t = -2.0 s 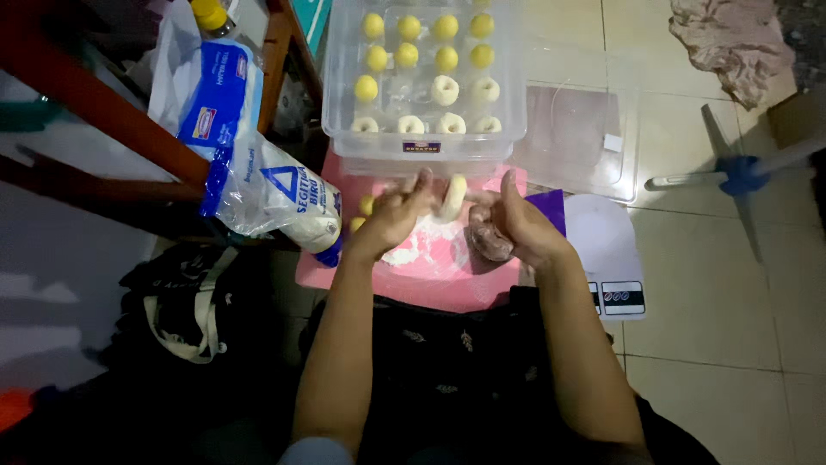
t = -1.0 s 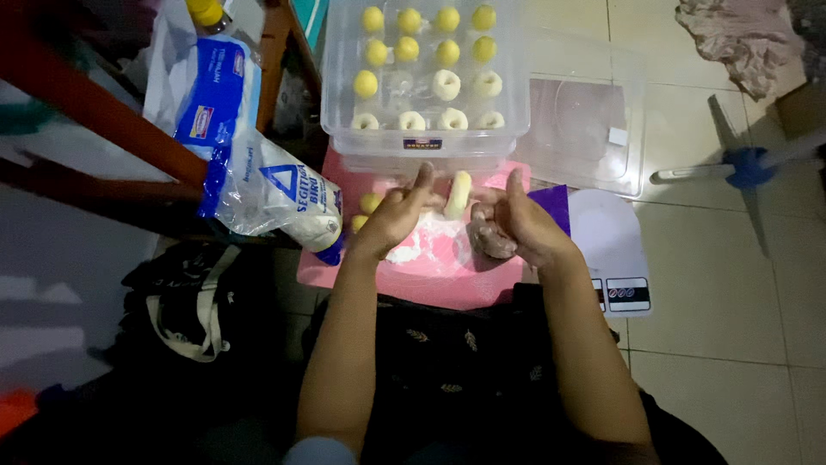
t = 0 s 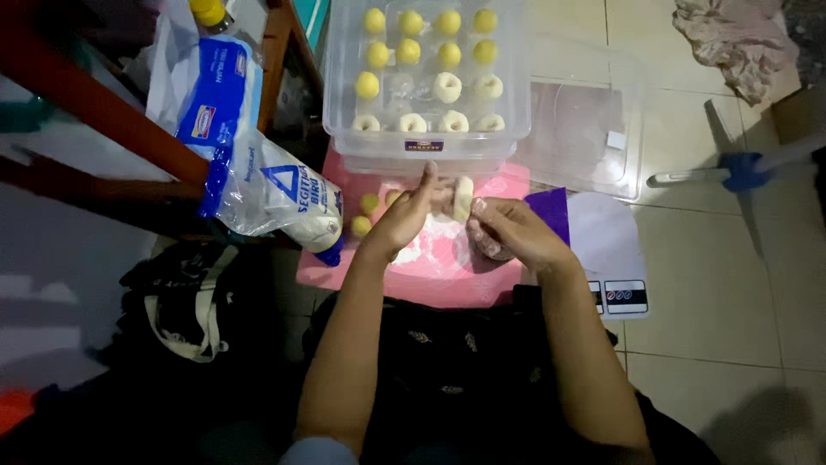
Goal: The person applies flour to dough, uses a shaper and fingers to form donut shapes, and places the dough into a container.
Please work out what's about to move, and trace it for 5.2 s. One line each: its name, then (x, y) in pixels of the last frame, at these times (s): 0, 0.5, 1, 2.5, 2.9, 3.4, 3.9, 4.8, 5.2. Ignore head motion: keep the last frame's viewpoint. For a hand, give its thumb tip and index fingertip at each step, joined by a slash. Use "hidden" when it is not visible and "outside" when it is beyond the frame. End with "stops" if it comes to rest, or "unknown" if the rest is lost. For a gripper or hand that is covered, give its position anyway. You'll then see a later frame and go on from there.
pale dough ring: (462, 198) (481, 193) (466, 132) (400, 86) stops
pale yellow dough piece: (366, 85) (366, 85) (366, 85) (396, 129) (407, 240) (406, 229) (408, 254) (413, 243) (419, 237)
left hand: (434, 156)/(437, 194) (458, 160)/(454, 170) (384, 138)/(393, 139) (310, 141)/(322, 126) (336, 136)/(345, 115) (348, 121)/(363, 104) (347, 116)/(364, 101) (353, 116)/(372, 101) (357, 116)/(375, 102)
right hand: (473, 207)/(467, 229) (483, 192)/(482, 201) (467, 133)/(475, 125) (403, 110)/(440, 126) (404, 248)/(400, 238) (403, 244)/(400, 210) (405, 261)/(422, 239) (405, 247)/(405, 233) (428, 230)/(424, 242)

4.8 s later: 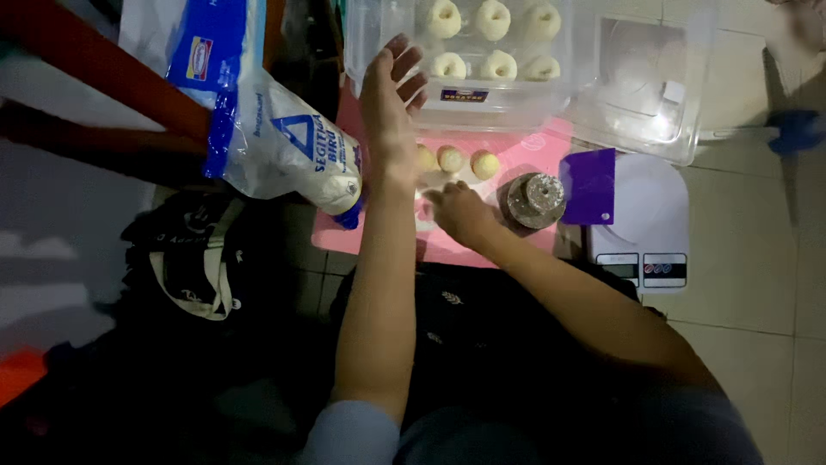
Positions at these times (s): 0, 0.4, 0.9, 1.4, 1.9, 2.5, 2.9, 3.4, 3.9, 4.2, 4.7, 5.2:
pale yellow dough piece: (435, 204) (442, 198) (432, 198) (435, 194) (466, 207) stops
clear plastic donut shaper: (538, 198) (538, 198) (538, 198) (538, 198) (530, 199) (478, 200) (476, 203) (473, 207) (473, 208) (477, 202) (468, 202) (474, 206)
left hand: (383, 58)/(405, 38) (389, 58)/(409, 39) (395, 60)/(413, 43) (397, 56)/(422, 42) (401, 57)/(422, 42) (397, 57)/(422, 43) (397, 61)/(420, 45) (398, 66)/(422, 54) (399, 65)/(424, 52) (397, 58)/(421, 43) (403, 60)/(429, 44) (398, 64)/(423, 51)
right hand: (426, 208)/(426, 192) (453, 191)/(447, 204) (440, 204)/(439, 203) (436, 202)/(440, 203) (527, 192)/(524, 169) (465, 221)/(475, 167) (455, 203)/(474, 188) (465, 208)/(471, 192) (471, 214)/(466, 196) (473, 218)/(474, 185) (458, 224)/(449, 186) (469, 223)/(466, 181)

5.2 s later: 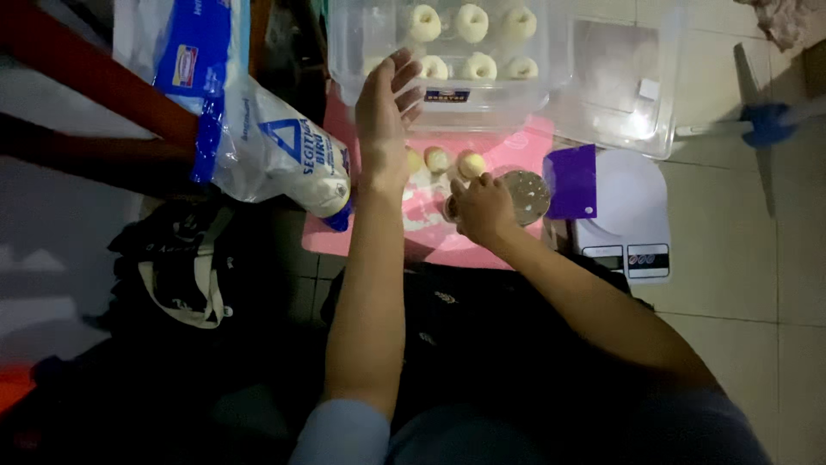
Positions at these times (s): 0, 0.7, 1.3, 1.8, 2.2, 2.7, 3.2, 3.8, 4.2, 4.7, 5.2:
pale yellow dough piece: (457, 206) (457, 206) (457, 206) (457, 206) (457, 206) (457, 206) (454, 201) (453, 203) (472, 162) stops
clear plastic donut shaper: (465, 205) (463, 198) (465, 206) (461, 205) (464, 206) (521, 188) (526, 202) stops
left hand: (384, 67)/(408, 54) (384, 68)/(407, 55) (389, 62)/(409, 47) (383, 71)/(406, 57) (388, 67)/(409, 50) (384, 65)/(406, 48) (386, 66)/(408, 50) (422, 67)/(437, 64) (476, 160)/(475, 145) stops
right hand: (460, 223)/(456, 181) (441, 196)/(462, 194) (462, 227)/(463, 190) (458, 219)/(454, 191) (455, 226)/(447, 185) (517, 187)/(531, 160) (449, 199)/(455, 194) (452, 218)/(452, 205) (482, 183)/(482, 141) (496, 170)/(492, 166) (496, 170)/(501, 177)

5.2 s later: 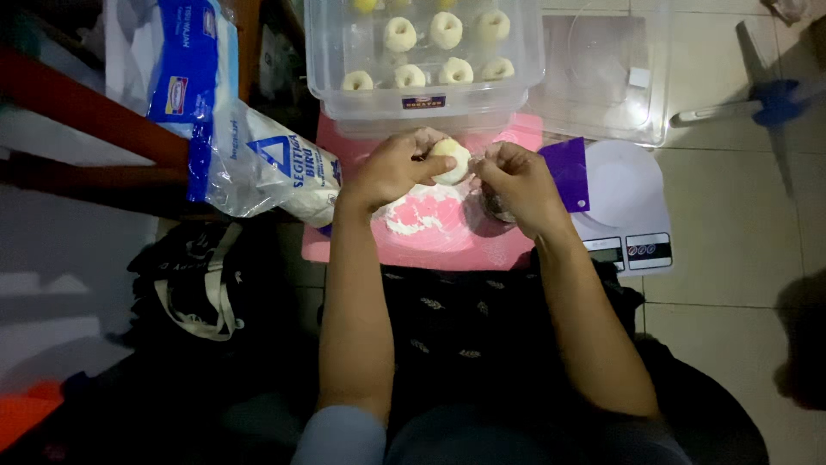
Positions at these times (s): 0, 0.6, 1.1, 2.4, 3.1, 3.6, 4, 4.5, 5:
pale yellow dough piece: (448, 160) (444, 149) (453, 179) (447, 170) (459, 151) (481, 150) (478, 136) (471, 130) (477, 131)
left hand: (454, 161)/(453, 144) (447, 150)/(441, 125) (463, 185)/(459, 140) (460, 170)/(446, 130) (461, 154)/(459, 127) (470, 136)/(456, 127) (483, 157)/(458, 139) (483, 143)/(457, 135) (461, 116)/(449, 142)
right hand: (475, 170)/(479, 177) (475, 166)/(467, 137) (473, 172)/(475, 181) (480, 165)/(464, 157) (462, 150)/(468, 169) (484, 155)/(483, 162) (482, 132)/(478, 151) (496, 138)/(477, 130) (531, 107)/(479, 121)

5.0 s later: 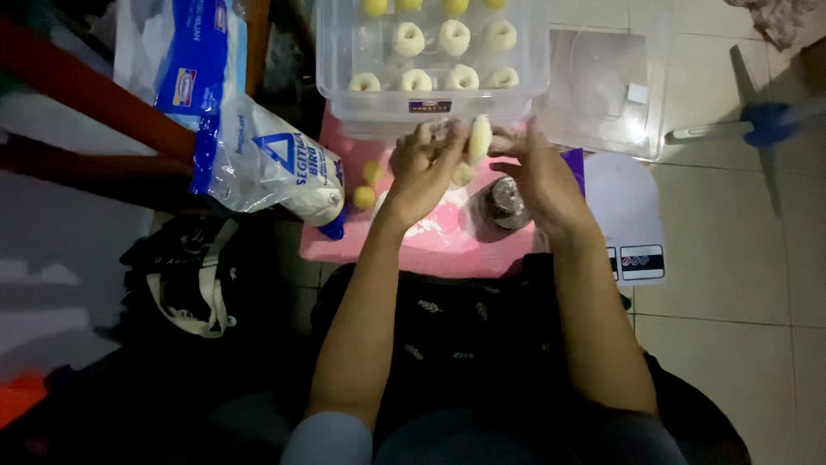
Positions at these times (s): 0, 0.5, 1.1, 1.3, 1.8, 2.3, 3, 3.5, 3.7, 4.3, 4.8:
pale yellow dough piece: (479, 138) (473, 148) (464, 155) (465, 165) (456, 156) (472, 161) (348, 19) (341, 46) (345, 38) stops
yellow dough ball: (374, 6) (374, 6) (374, 6) (374, 6) (374, 6) (374, 6) (374, 6) (374, 6) (374, 6) (371, 8) (415, 189)
left hand: (465, 123)/(451, 148) (439, 105)/(450, 111) (421, 104)/(434, 112) (433, 104)/(466, 135) (419, 113)/(446, 116) (431, 107)/(452, 127) (283, 94)/(301, 83) (278, 113)/(293, 95) (268, 115)/(287, 93) (274, 113)/(288, 94) (276, 98)/(289, 79)
right hand: (533, 117)/(481, 128) (546, 119)/(454, 140) (518, 140)/(457, 174) (535, 121)/(449, 146) (499, 145)/(456, 168) (473, 167)/(466, 162) (381, 29)/(391, 6) (367, 50)/(386, 47) outside/(389, 5) (380, 0)/(370, 8) (418, 197)/(419, 197)

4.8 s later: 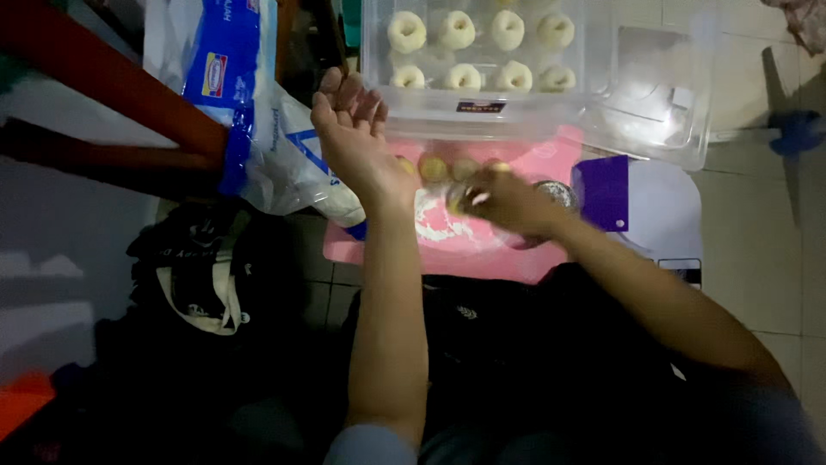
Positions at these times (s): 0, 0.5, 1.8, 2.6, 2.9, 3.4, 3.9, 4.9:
yellow dough ball: (458, 200) (453, 229) (448, 218) (446, 215) (460, 215) (453, 214) (451, 198) (468, 218)
left hand: (323, 100)/(336, 77) (333, 93)/(351, 66) (339, 93)/(356, 68) (346, 87)/(364, 65) (345, 88)/(363, 66) (349, 86)/(366, 67) (353, 86)/(371, 65) (362, 84)/(383, 66)
right hand: (458, 208)/(457, 206) (452, 237)/(462, 229) (435, 221)/(437, 201) (456, 219)/(443, 210) (460, 213)/(452, 214) (452, 210)/(448, 198) (448, 202)/(449, 193) (487, 200)/(486, 187)

